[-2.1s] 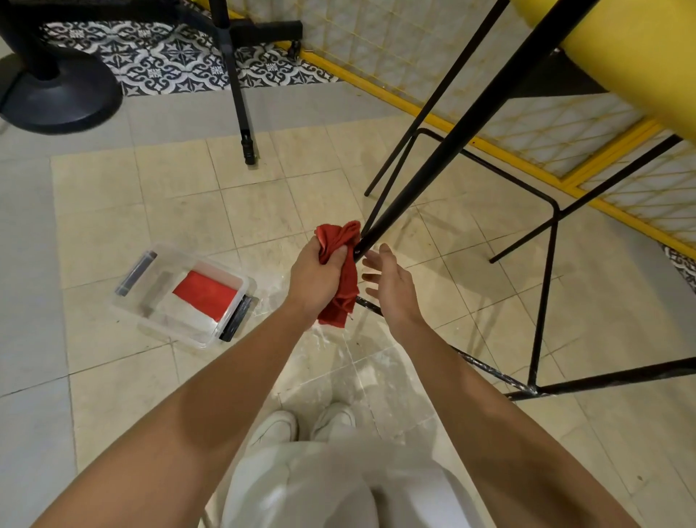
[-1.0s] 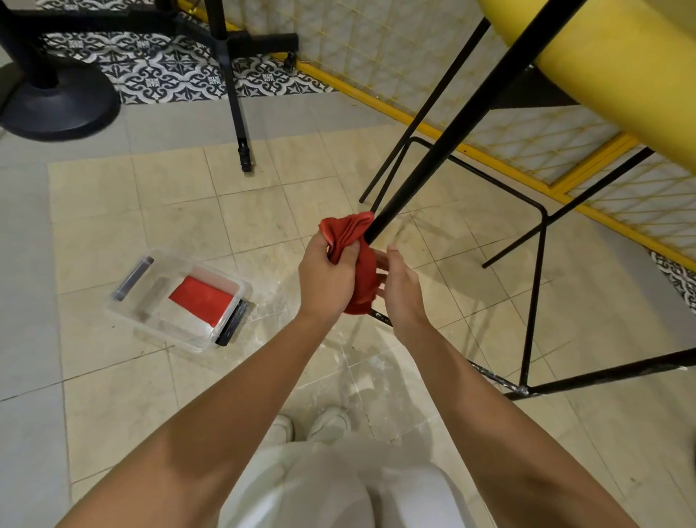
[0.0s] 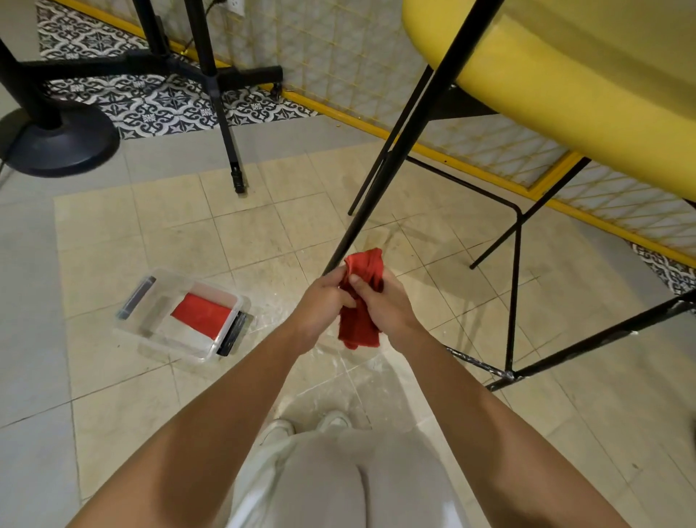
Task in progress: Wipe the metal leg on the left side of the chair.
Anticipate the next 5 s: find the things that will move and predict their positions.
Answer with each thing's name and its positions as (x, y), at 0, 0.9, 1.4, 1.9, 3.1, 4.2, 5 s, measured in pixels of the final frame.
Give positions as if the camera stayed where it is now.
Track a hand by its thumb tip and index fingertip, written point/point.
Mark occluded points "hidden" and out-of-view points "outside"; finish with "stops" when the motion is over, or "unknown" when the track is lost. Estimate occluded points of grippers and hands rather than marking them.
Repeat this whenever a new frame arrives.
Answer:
red cleaning cloth: (361, 298) (345, 276) (360, 265) (346, 261) (331, 277) (335, 296) (341, 268)
left hand: (350, 305)/(369, 269) (316, 258)/(321, 244) (310, 258)/(315, 240) (311, 255)/(317, 241) (310, 262)/(314, 252) (303, 272)/(310, 263) (311, 256)/(317, 248)
right hand: (349, 273)/(352, 268) (345, 255)/(339, 245) (350, 243)/(354, 236) (339, 255)/(346, 250) (331, 271)/(333, 262) (331, 297)/(332, 295) (324, 263)/(328, 258)

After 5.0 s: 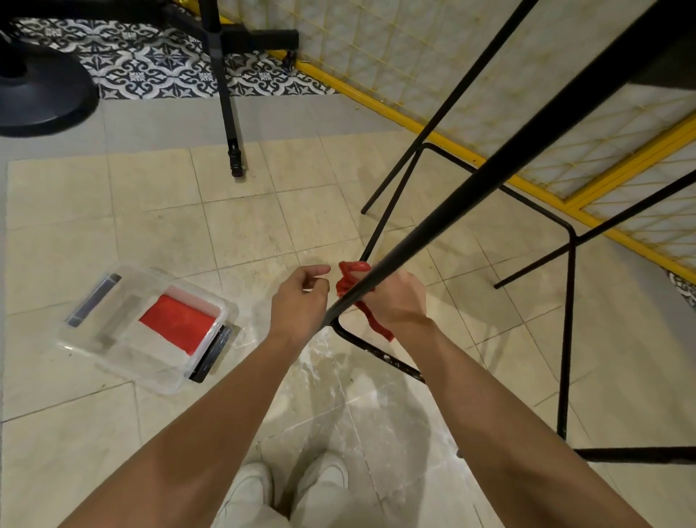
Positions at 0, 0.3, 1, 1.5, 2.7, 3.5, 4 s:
red cleaning cloth: (357, 292) (352, 296) (365, 281) (345, 288) (351, 319) (338, 338) (336, 341)
left hand: (319, 277)/(328, 265) (320, 270)/(329, 257) (314, 274)/(323, 261) (309, 273)/(318, 260) (314, 280)/(317, 263) (305, 302)/(308, 284) (300, 310)/(300, 290)
right hand: (335, 285)/(340, 277) (349, 283)/(350, 291) (360, 255)/(361, 262) (341, 266)/(333, 275) (337, 295)/(348, 299) (344, 333)/(350, 330) (335, 342)/(341, 330)

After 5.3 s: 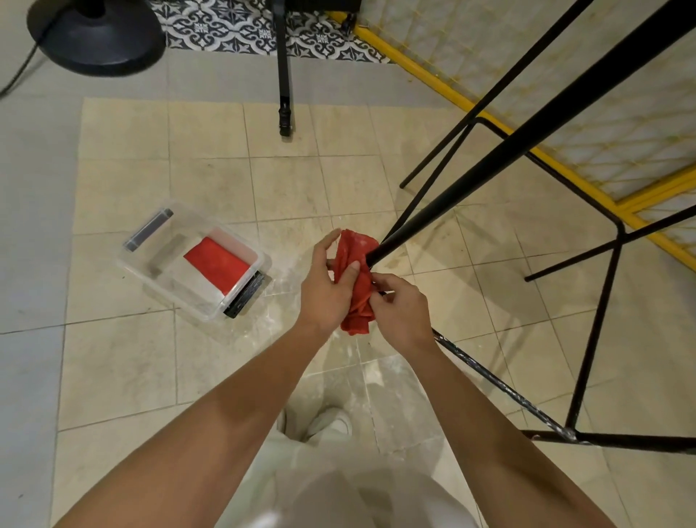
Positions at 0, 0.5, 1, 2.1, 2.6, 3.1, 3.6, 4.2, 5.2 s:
red cleaning cloth: (358, 281) (354, 286) (341, 295) (326, 306) (335, 296) (345, 295) (331, 305) (320, 302) (305, 311)
left hand: (356, 260)/(345, 231) (353, 260)/(355, 246) (342, 273)/(346, 261) (329, 281)/(336, 273) (342, 271)/(349, 263) (343, 276)/(344, 263) (330, 282)/(333, 272) (323, 281)/(332, 276) (306, 294)/(319, 293)
right hand: (373, 291)/(365, 273) (371, 285)/(363, 271) (348, 298)/(343, 281) (348, 286)/(342, 286) (357, 289)/(344, 292) (362, 288)/(344, 297) (361, 287)/(352, 289) (356, 285)/(344, 288) (338, 292)/(328, 301)

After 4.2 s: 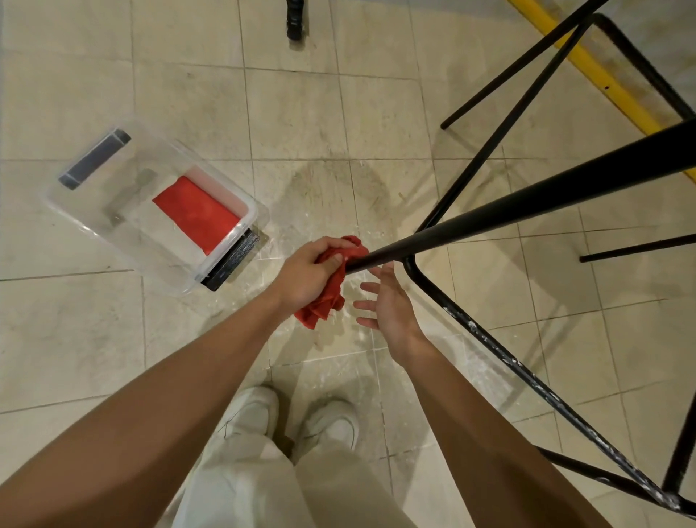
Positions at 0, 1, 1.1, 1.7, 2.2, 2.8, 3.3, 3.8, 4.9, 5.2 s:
red cleaning cloth: (332, 283) (310, 287) (308, 289) (324, 294) (341, 295) (360, 294) (354, 292) (345, 279) (320, 292) (316, 294)
left hand: (338, 254)/(350, 247) (313, 265)/(329, 264) (313, 262)/(331, 266) (314, 272)/(323, 262) (335, 273)/(327, 262) (357, 269)/(346, 253) (360, 250)/(369, 241) (365, 244)/(377, 242) (319, 266)/(328, 262) (315, 264)/(332, 263)
right hand: (384, 263)/(365, 262) (356, 266)/(341, 274) (354, 270)/(340, 277) (364, 267)/(349, 270) (388, 270)/(366, 273) (398, 278)/(371, 281) (384, 262)/(363, 263) (385, 262)/(361, 264) (355, 270)/(338, 275) (356, 267)/(341, 272)

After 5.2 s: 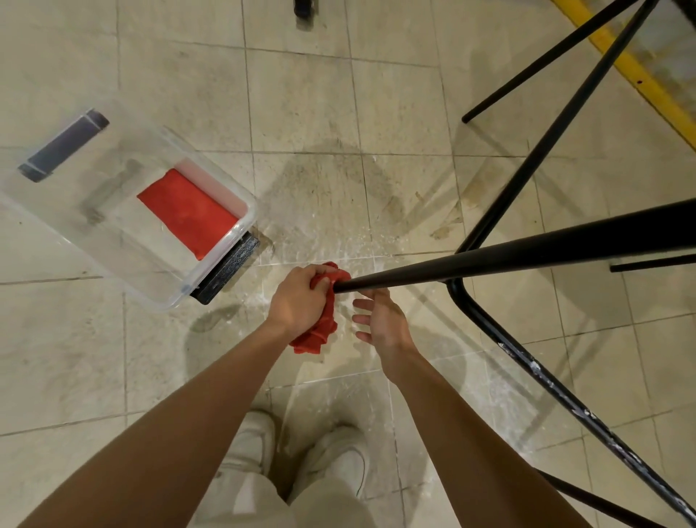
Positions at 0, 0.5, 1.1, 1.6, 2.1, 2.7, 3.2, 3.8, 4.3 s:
red cleaning cloth: (325, 309) (313, 358) (539, 474) (590, 358) (547, 354) (529, 344) (524, 337) (546, 369) (571, 387)
left hand: (324, 274)/(344, 273) (324, 316)/(328, 304) (611, 400)/(620, 364) (585, 376)/(585, 320) (537, 371)/(546, 325) (519, 352)/(533, 305) (504, 353)/(525, 305) (537, 373)/(557, 328) (568, 389)/(584, 353)
right hand: (372, 279)/(354, 284) (390, 300)/(365, 307) outside/(577, 371) outside outside outside/(648, 432) outside/(656, 429) (680, 490)/(646, 429) (694, 501)/outside

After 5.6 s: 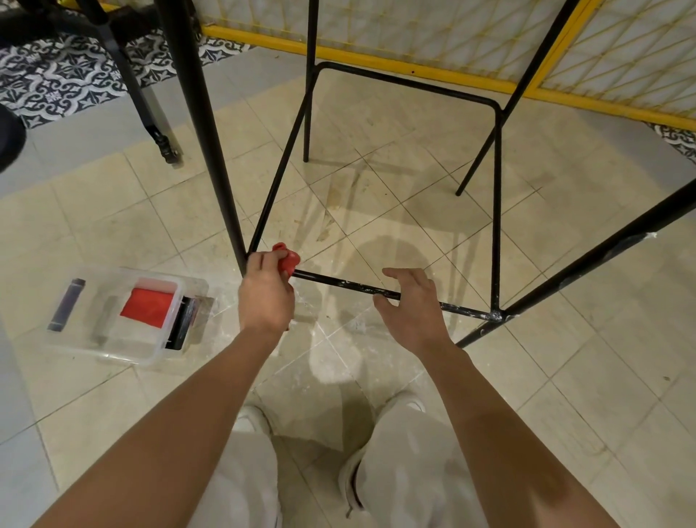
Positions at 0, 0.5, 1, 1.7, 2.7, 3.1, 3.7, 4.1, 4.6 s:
red cleaning cloth: (286, 262) (295, 266) (323, 274) (330, 280) (376, 292) (372, 298) (347, 290) (356, 285) (360, 294)
left hand: (281, 272)/(279, 250) (286, 278)/(288, 254) (313, 276)/(319, 257) (322, 279)/(326, 257) (371, 293)/(377, 269) (371, 283)/(373, 257) (343, 288)/(348, 252) (325, 282)/(332, 245) (343, 285)/(347, 253)
right hand: (377, 292)/(384, 265) (383, 292)/(389, 265) (391, 297)/(397, 270) (400, 295)/(406, 271) (413, 298)/(420, 273) (405, 294)/(410, 270) (343, 304)/(354, 260) (364, 307)/(358, 265) (367, 320)/(362, 273)

